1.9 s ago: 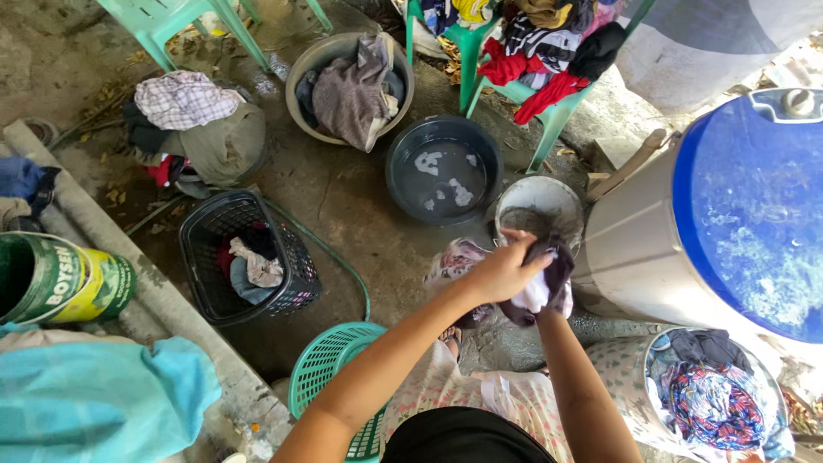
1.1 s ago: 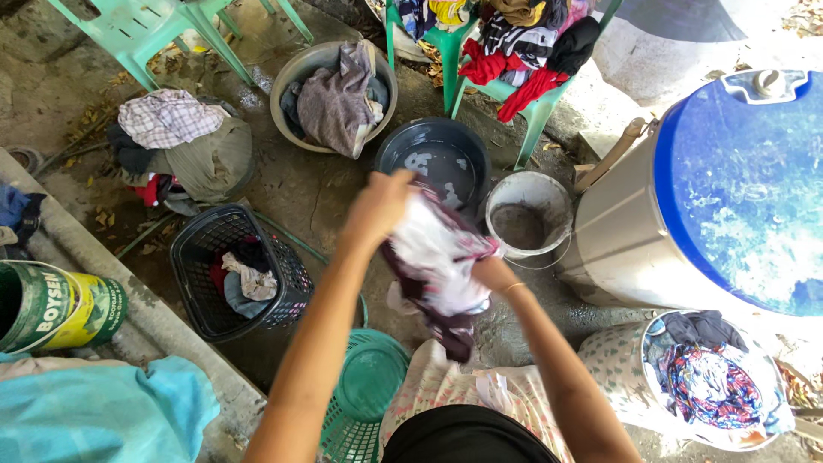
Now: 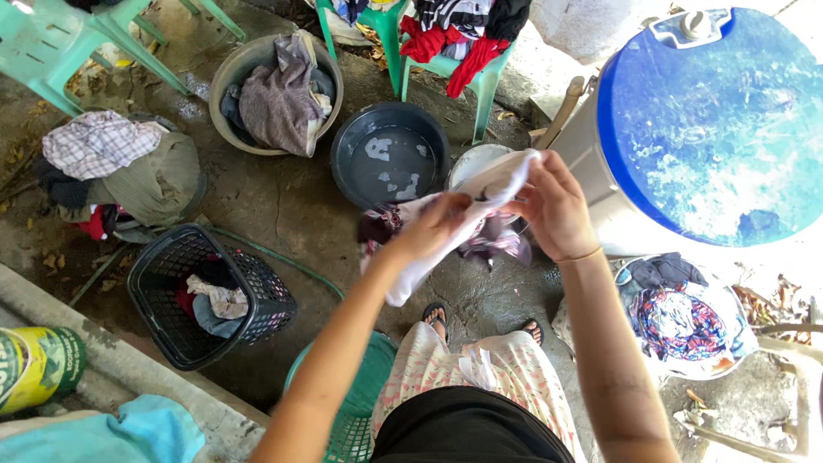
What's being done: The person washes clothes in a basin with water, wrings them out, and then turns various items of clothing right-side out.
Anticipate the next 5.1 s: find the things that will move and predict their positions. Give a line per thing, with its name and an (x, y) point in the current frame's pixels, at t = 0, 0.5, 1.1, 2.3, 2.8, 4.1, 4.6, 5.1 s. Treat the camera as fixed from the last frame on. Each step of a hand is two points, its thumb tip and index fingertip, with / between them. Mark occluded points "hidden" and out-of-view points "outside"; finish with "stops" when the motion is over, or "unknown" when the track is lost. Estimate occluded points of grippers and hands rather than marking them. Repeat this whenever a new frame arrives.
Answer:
white and maroon patterned garment: (457, 221) (536, 233) (478, 208) (435, 262) (402, 133) (403, 143) stops
blue and red floral garment: (679, 324) (679, 324) (679, 324) (679, 324) (679, 324) (682, 295) (671, 294) (576, 248)
left hand: (460, 223)/(467, 204) (473, 229)/(479, 224) (491, 183)/(505, 159) (426, 219)/(424, 209) (410, 98)/(398, 68) (539, 292)/(547, 289) (595, 288)/(594, 273) (596, 300)/(616, 274)
right hand: (548, 162)/(531, 164) (640, 168)/(619, 168) (524, 201)/(516, 192) (467, 269)/(475, 239) (521, 311)/(520, 299) (613, 306)/(622, 301) (708, 330)/(712, 315) (568, 289)/(561, 273)

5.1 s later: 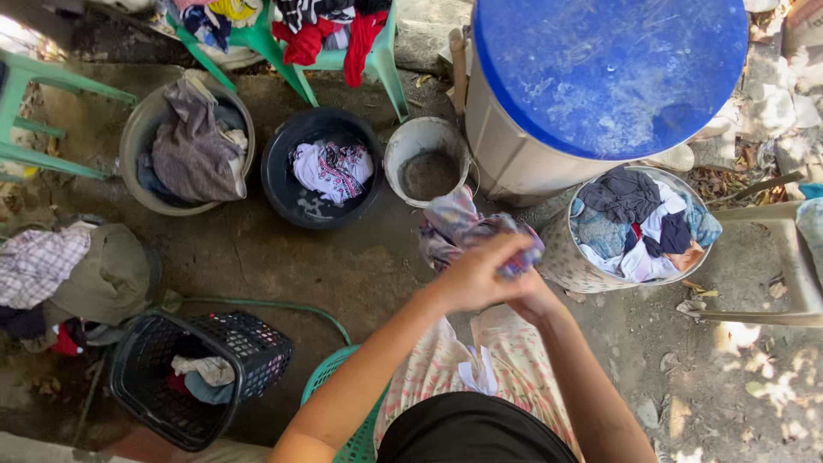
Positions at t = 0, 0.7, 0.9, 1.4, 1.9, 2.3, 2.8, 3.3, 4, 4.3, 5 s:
blue and red floral garment: (476, 238) (425, 227) (445, 224) (455, 232) (565, 188) (477, 218) (499, 208) (489, 207) (426, 239) (429, 256) (324, 156)
left hand: (520, 277)/(528, 244) (360, 208)/(376, 201) (330, 206)/(345, 202) (405, 247)/(397, 261) (442, 229)/(432, 219) (448, 222)/(447, 205) (333, 217)/(343, 187) (286, 200)/(281, 160) (340, 250)/(329, 214) (386, 249)/(385, 238) (298, 157)/(280, 137)
right hand: (507, 263)/(496, 248) (491, 203)/(481, 197) (574, 185)/(559, 163) (483, 211)/(469, 189) (710, 200)/(648, 171) (548, 208)/(526, 199) (676, 203)/(624, 184) (654, 220)/(620, 192) (501, 233)/(483, 228) (439, 239)/(442, 246) (513, 257)/(500, 257)

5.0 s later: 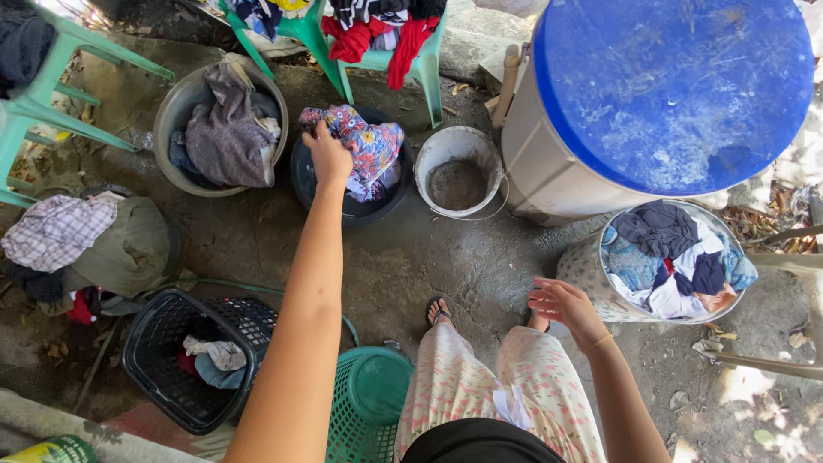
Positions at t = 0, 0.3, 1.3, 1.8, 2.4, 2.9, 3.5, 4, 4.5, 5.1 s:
blue and red floral garment: (360, 144) (356, 168) stops
small gray garment: (657, 229) (657, 229) (657, 229) (541, 289) (436, 324) (170, 412) (205, 386) stops
dark purple garment with green-striped white panel: (702, 266) (702, 266) (702, 266) (702, 266) (702, 266) (702, 266) (702, 266) (702, 266) (636, 268) (646, 258)
left hand: (340, 146)/(326, 122) (414, 233)/(416, 228) (537, 315)/(539, 318) (552, 299)/(552, 297) (441, 339)/(436, 343) (164, 403)/(162, 403) (417, 312)/(419, 303) (522, 290)/(529, 290) (520, 301)/(525, 301) (519, 305)/(525, 306)
right hand: (550, 286)/(535, 282) (581, 306)/(566, 302) (602, 271)/(598, 268) (629, 277)/(628, 274) (455, 343)/(446, 327) (423, 374)/(416, 370) (513, 353)/(504, 344) (617, 313)/(636, 296) (585, 279)/(603, 275) (656, 276)/(660, 278)

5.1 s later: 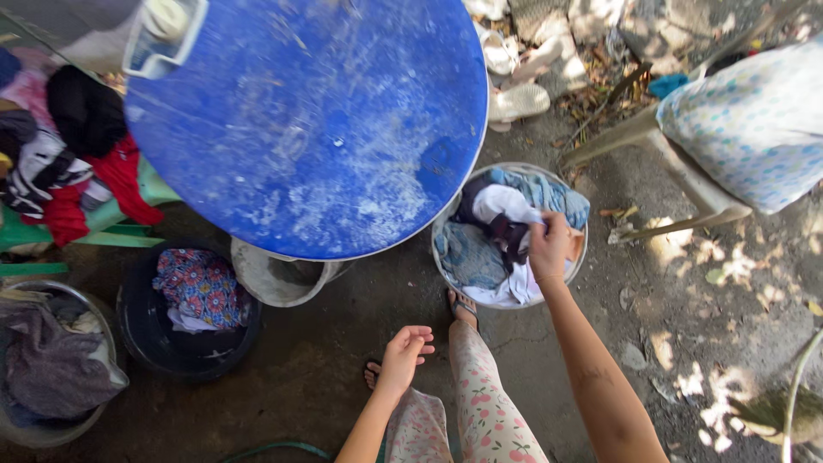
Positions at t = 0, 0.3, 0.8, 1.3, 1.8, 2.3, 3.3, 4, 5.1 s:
dark purple garment with green-striped white panel: (504, 216) (523, 201) (518, 285) (395, 320) (348, 346) (369, 329) (358, 392) (318, 429) outside
left hand: (420, 337)/(429, 331) (412, 331)/(422, 324) (427, 342)/(418, 304) (342, 338)/(349, 301) (258, 388)/(252, 350) (202, 358)/(219, 342) (365, 430)/(355, 383) outside/(312, 449) outside
right hand: (538, 217)/(543, 216) (578, 191)/(579, 189) (654, 298)/(634, 288) (480, 337)/(464, 292) (441, 313)/(426, 299) (509, 271)/(503, 255) (329, 387)/(305, 377) (280, 402)/(252, 394) outside

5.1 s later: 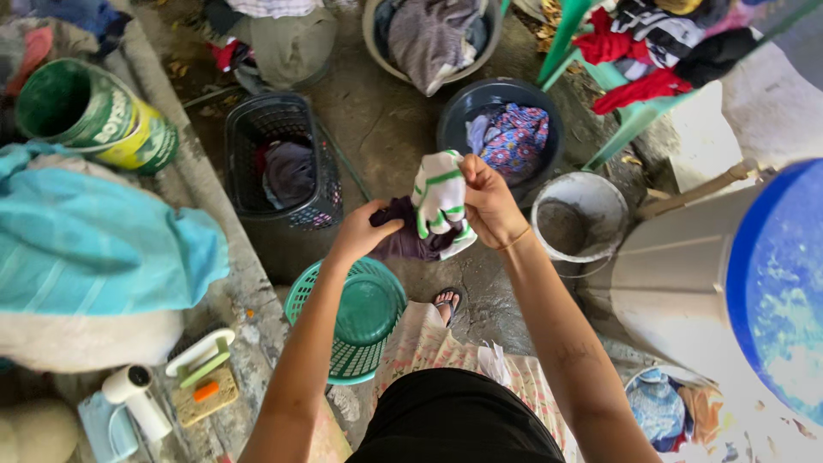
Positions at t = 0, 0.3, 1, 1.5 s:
dark purple garment with green-striped white panel: (428, 212) (414, 218) (503, 172) (496, 210)
left hand: (399, 224)/(388, 206) (410, 237)/(392, 209) (351, 206)/(372, 200) (369, 203)/(370, 184)
right hand: (452, 186)/(467, 181) (430, 193)/(411, 191) (657, 135)/(625, 99) (609, 162)/(576, 163)

